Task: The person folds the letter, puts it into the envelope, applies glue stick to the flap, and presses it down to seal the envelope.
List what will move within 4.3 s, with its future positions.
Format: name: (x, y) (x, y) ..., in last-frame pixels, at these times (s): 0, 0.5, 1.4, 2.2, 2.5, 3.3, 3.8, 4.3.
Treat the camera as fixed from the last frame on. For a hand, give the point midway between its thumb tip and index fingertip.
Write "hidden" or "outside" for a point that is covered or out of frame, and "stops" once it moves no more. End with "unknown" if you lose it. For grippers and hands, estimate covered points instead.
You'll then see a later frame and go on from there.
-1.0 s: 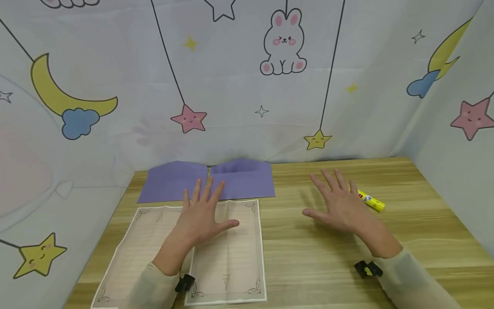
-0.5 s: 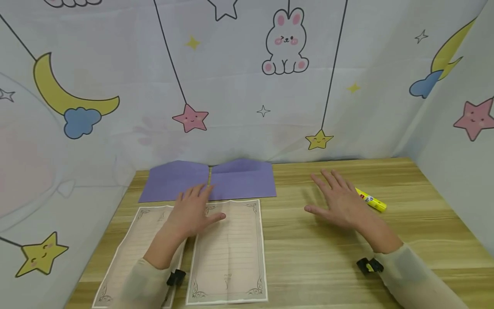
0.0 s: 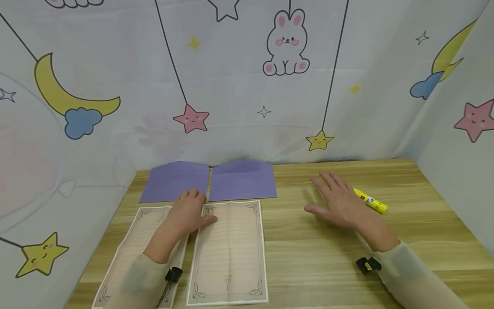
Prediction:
cream letter paper with ornate border: (228, 251) (229, 251) (229, 245) (262, 217) (268, 212) (277, 191) (276, 193) (276, 196)
left hand: (208, 210) (209, 211) (213, 197) (232, 179) (237, 175) (244, 183) (242, 177) (248, 187)

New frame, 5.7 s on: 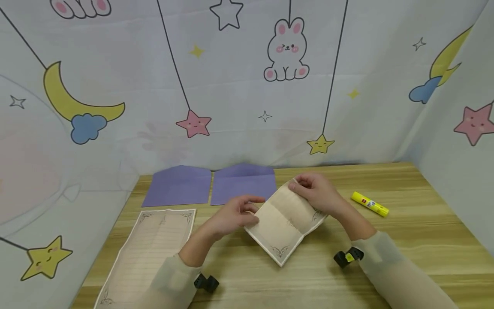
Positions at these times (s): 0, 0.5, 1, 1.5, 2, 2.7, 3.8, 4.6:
cream letter paper with ornate border: (285, 220) (283, 227) (278, 203) (279, 198) (280, 201) (278, 206) stops
left hand: (258, 209) (265, 214) (256, 200) (257, 196) (254, 196) (254, 192) (269, 202) (269, 202)
right hand: (283, 186) (272, 189) (287, 177) (290, 189) (291, 188) (289, 188) (277, 194) (275, 197)

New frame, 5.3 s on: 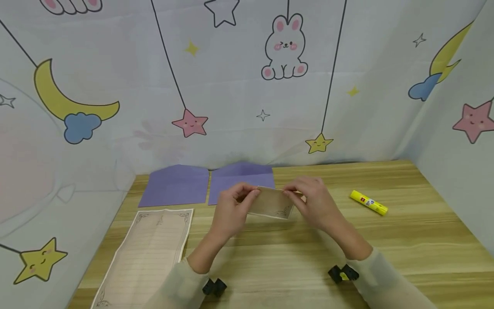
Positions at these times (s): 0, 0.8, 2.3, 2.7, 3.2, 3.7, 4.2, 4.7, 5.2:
cream letter paper with ornate border: (271, 203) (258, 183) (300, 180) (306, 183) (310, 184) (309, 189) stops
purple envelope: (242, 177) (242, 177) (242, 177) (242, 188) (247, 197) (256, 231) (254, 234) (257, 232) (254, 216)
left hand: (256, 192) (233, 179) (225, 186) (226, 193) (228, 199) (233, 215) (227, 219) (226, 213) (223, 190)
right hand: (279, 192) (287, 180) (307, 175) (312, 179) (316, 179) (315, 185) stops

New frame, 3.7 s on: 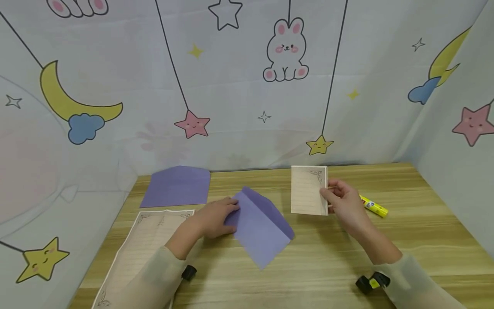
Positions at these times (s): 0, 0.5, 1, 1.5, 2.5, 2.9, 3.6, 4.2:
cream letter paper with ornate border: (310, 190) (308, 191) (308, 193) (307, 191) (287, 185) (283, 192) (280, 194) (282, 196)
purple envelope: (259, 227) (257, 229) (260, 227) (257, 210) (262, 201) (259, 201) (260, 196) (262, 198)
left hand: (234, 215) (228, 220) (227, 213) (224, 191) (234, 186) (235, 186) (238, 185) (241, 184)
right hand: (316, 186) (315, 188) (315, 187) (313, 186) (293, 182) (288, 188) (280, 191) (281, 192)

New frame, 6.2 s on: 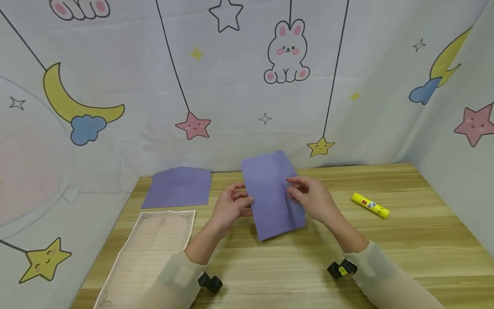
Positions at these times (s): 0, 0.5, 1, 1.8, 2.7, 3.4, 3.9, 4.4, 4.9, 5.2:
purple envelope: (273, 196) (261, 185) (262, 183) (269, 186) (275, 203) (274, 206) stops
yellow glue stick: (371, 205) (371, 205) (371, 205) (371, 205) (371, 205) (371, 205) (371, 205) (371, 205) (356, 198) (357, 198)
left hand: (248, 192) (241, 191) (250, 194) (235, 190) (239, 208) (239, 213) (239, 205) (241, 197) (242, 187) (242, 187)
right hand: (282, 185) (301, 181) (289, 195) (299, 190) (305, 204) (304, 210) (309, 202) (334, 191) (350, 195) (353, 198)

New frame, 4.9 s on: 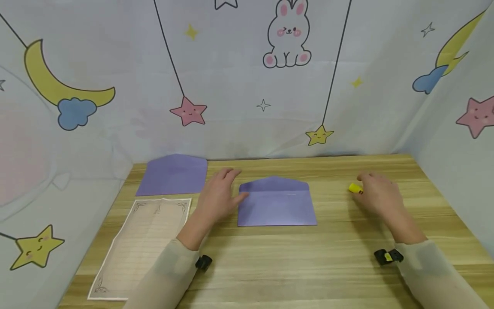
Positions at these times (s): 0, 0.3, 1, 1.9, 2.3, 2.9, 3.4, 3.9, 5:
yellow glue stick: (357, 190) (358, 190) (342, 173) (271, 184) stops
left hand: (240, 181) (240, 180) (243, 181) (266, 187) (263, 184) stops
right hand: (349, 185) (351, 189) (331, 172) (270, 180) (272, 176) (273, 180) stops

